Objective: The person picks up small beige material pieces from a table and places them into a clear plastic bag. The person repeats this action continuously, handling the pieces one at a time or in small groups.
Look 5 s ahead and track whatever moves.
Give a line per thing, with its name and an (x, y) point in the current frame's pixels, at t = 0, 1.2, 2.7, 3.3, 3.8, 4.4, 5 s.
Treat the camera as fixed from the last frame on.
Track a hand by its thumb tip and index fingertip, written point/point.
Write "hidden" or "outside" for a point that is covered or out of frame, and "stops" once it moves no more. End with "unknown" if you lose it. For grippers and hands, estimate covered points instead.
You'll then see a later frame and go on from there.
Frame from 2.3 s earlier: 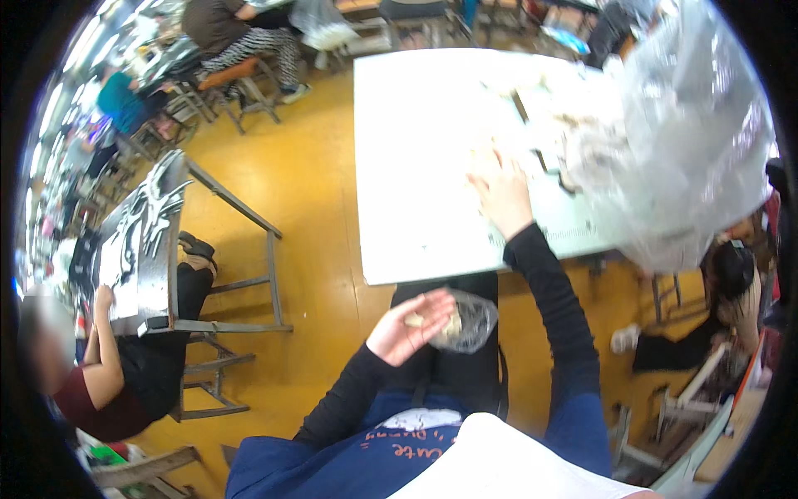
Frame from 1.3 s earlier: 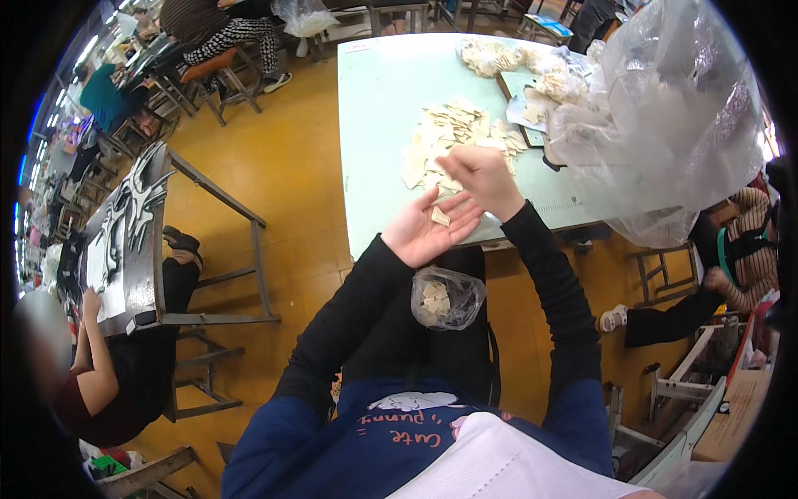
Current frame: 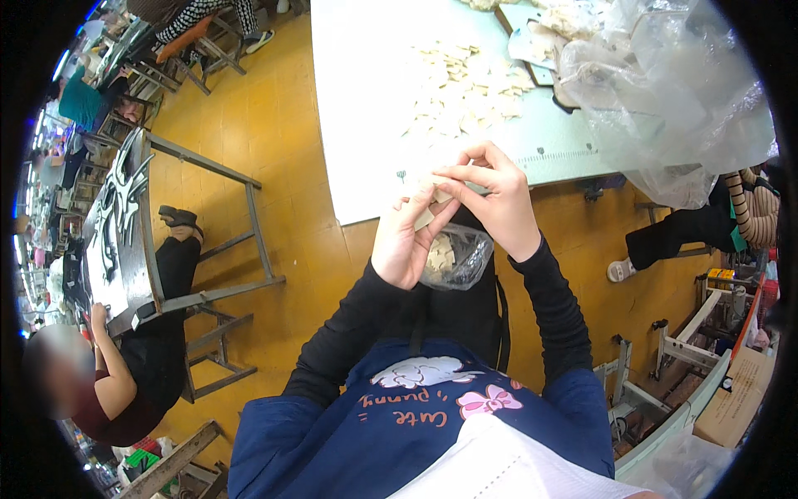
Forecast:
handful of small beige pieces: (430, 203) (427, 261) (401, 281) (417, 276) (376, 278) (401, 282) (403, 219)
left hand: (425, 185)/(440, 179) (423, 257)/(431, 240) (402, 244)/(428, 242) (400, 241)/(445, 253) (384, 242)/(417, 266) (418, 250)/(445, 270) (400, 181)/(443, 179)
right hand: (448, 185)/(444, 167) (444, 265)/(443, 249) (467, 255)/(468, 251) (429, 277)/(431, 264) (498, 203)/(502, 192) (451, 58)/(450, 50) (481, 57)/(480, 56)

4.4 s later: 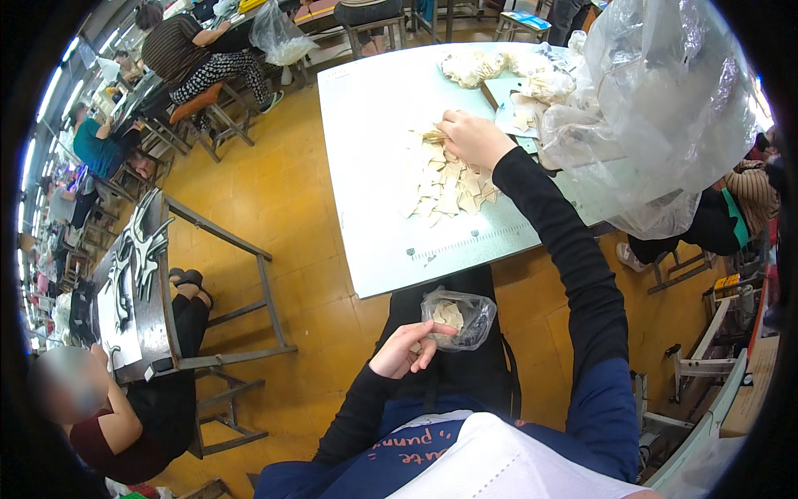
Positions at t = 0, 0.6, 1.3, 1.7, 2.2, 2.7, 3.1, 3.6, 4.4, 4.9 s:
handful of small beige pieces: (414, 347) (414, 290) (450, 315) (449, 318) (417, 329) (422, 330) (425, 330) (430, 334) (430, 338) (420, 327)
left hand: (428, 317)/(454, 333) (409, 257)/(447, 252) (437, 288)/(463, 290) (452, 316)/(462, 305) (413, 314)/(432, 304) (436, 328)/(443, 323) (440, 326)/(447, 324) (439, 336)/(440, 312) (445, 341)/(442, 319) (424, 324)/(430, 308)
right hand: (446, 138)/(444, 129) (472, 135)/(471, 133) (465, 315)/(460, 291) (463, 322)/(463, 309) (469, 313)/(465, 305) (449, 326)/(447, 317) (456, 322)/(452, 317) (447, 332)/(446, 321) (452, 339)/(446, 333) (461, 320)/(460, 302)

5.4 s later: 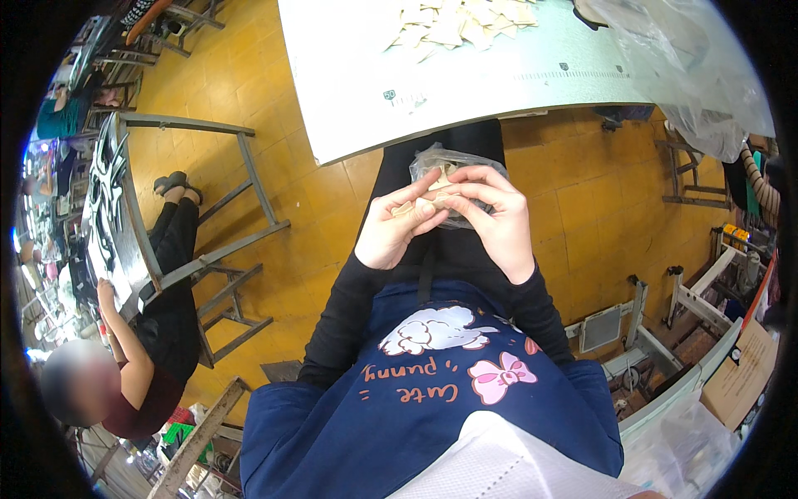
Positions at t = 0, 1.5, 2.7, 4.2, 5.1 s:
handful of small beige pieces: (411, 206) (415, 211) (387, 202) (431, 85) (425, 171)
left hand: (429, 203)/(433, 173) (398, 173)/(444, 168) (386, 169)/(425, 169) (414, 57)/(444, 43) (416, 166)/(431, 138)
right hand: (449, 203)/(445, 192) (438, 213)/(435, 198) (438, 0)/outside (467, 61)/(452, 32) (494, 184)/(500, 175)

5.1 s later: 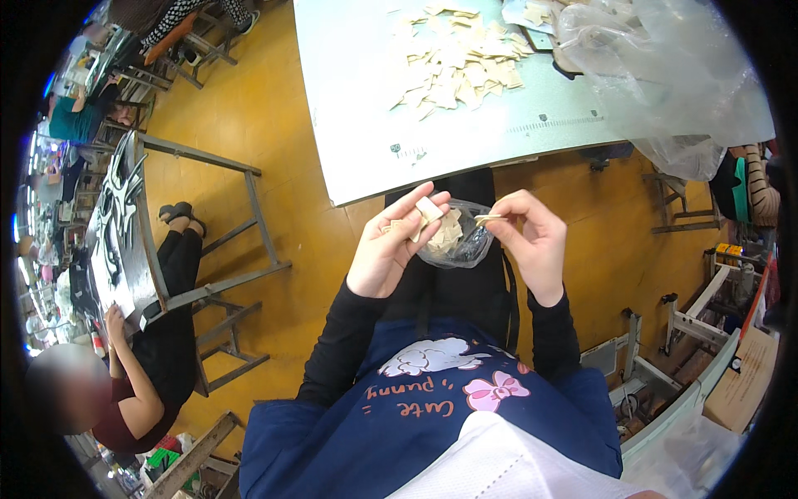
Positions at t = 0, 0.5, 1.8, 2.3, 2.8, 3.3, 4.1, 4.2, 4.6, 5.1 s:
handful of small beige pieces: (424, 215) (439, 233) hidden hidden hidden hidden hidden hidden hidden hidden
handful of small beige pieces: hidden hidden hidden hidden (456, 8) (394, 40) (431, 231) (432, 228) (415, 227) (427, 249)
left hand: (416, 209)/(429, 185) (432, 208)/(452, 185) (373, 106)/(374, 77) (476, 20)/outside (462, 6)/(462, 1) (390, 20)/(416, 25) (436, 224)/(434, 231) (429, 219)/(433, 228) (413, 220)/(423, 227) (427, 224)/(447, 221)
right hand: (483, 225)/(488, 216) (438, 240)/(443, 212) (464, 242)/(465, 222) (463, 257)/(460, 240) (476, 257)/(473, 241) (470, 249)/(464, 236) (449, 235)/(450, 230) (454, 231)/(453, 227) (454, 233)/(457, 214) (457, 242)/(458, 235)

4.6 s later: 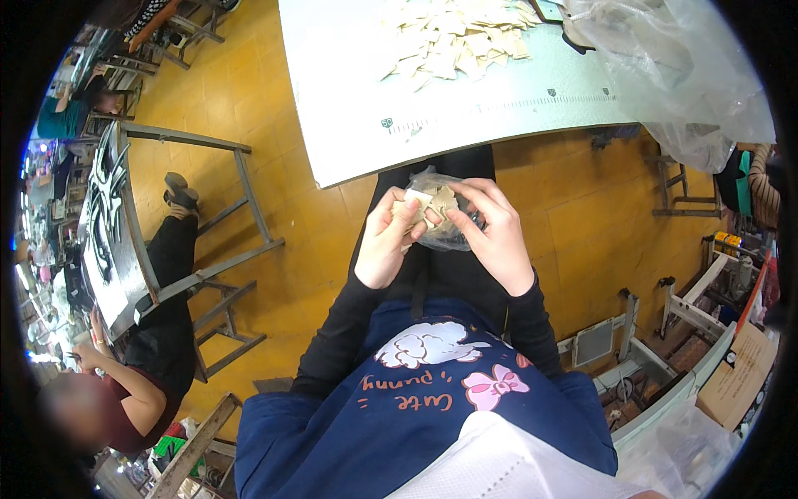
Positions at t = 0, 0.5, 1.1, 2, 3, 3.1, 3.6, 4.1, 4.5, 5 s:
handful of small beige pieces: (410, 207) (423, 230) (413, 227) (418, 250) (434, 244) (432, 241) (414, 237) (420, 250) (405, 236) (419, 241)
left hand: (408, 199)/(419, 206) (423, 203)/(444, 199) (413, 208)/(431, 188) (417, 241)/(450, 220) (435, 255)/(444, 204) (433, 252)/(444, 211) (407, 204)/(443, 206) (429, 226)/(451, 209) (395, 204)/(428, 201) (412, 210)/(440, 202)
right hand: (452, 213)/(455, 193) (456, 223)/(456, 215) (471, 216)/(473, 198) (443, 236)/(439, 227) (448, 240)/(448, 230) (453, 229)/(452, 222) (465, 215)/(460, 200) (463, 217)/(457, 209) (463, 218)/(463, 216) (431, 230)/(433, 215)

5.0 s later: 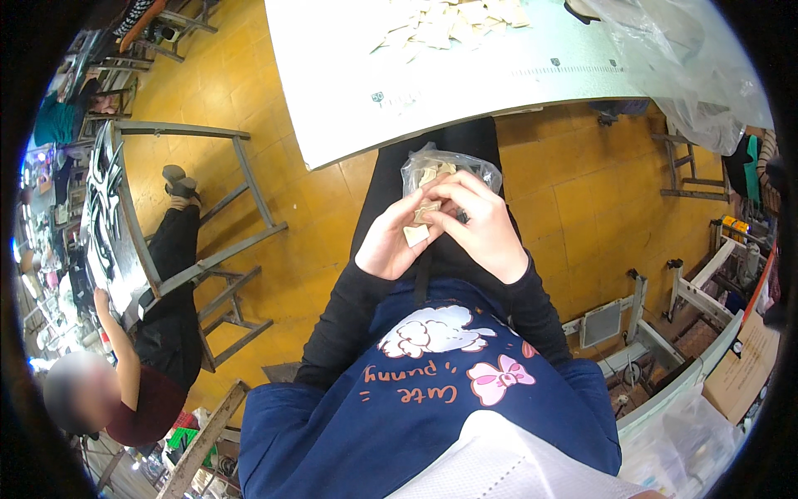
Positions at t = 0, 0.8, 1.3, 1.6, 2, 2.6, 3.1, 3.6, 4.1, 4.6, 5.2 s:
handful of small beige pieces: (420, 221) (423, 217) (398, 208) (414, 212) (401, 218) hidden hidden hidden hidden hidden hidden
handful of small beige pieces: hidden hidden hidden hidden hidden hidden hidden outside (386, 33) (431, 172) (408, 225)
left hand: (411, 189)/(442, 180) (426, 196)/(434, 186) (404, 197)/(405, 169) (418, 204)/(430, 187) (383, 178)/(424, 174) (397, 147)/(452, 162) (438, 7)/outside outside outside (443, 158)/(448, 146) (413, 201)/(418, 161)
right hand: (431, 209)/(433, 194) (452, 200)/(452, 179) (466, 191)/(465, 170) (436, 208)/(431, 191) (467, 193)/(469, 188) (526, 184)/(530, 160) (527, 187)/(527, 168) (516, 193)/(513, 180) (507, 184)/(501, 170) (448, 179)/(449, 155) (467, 202)/(462, 185)

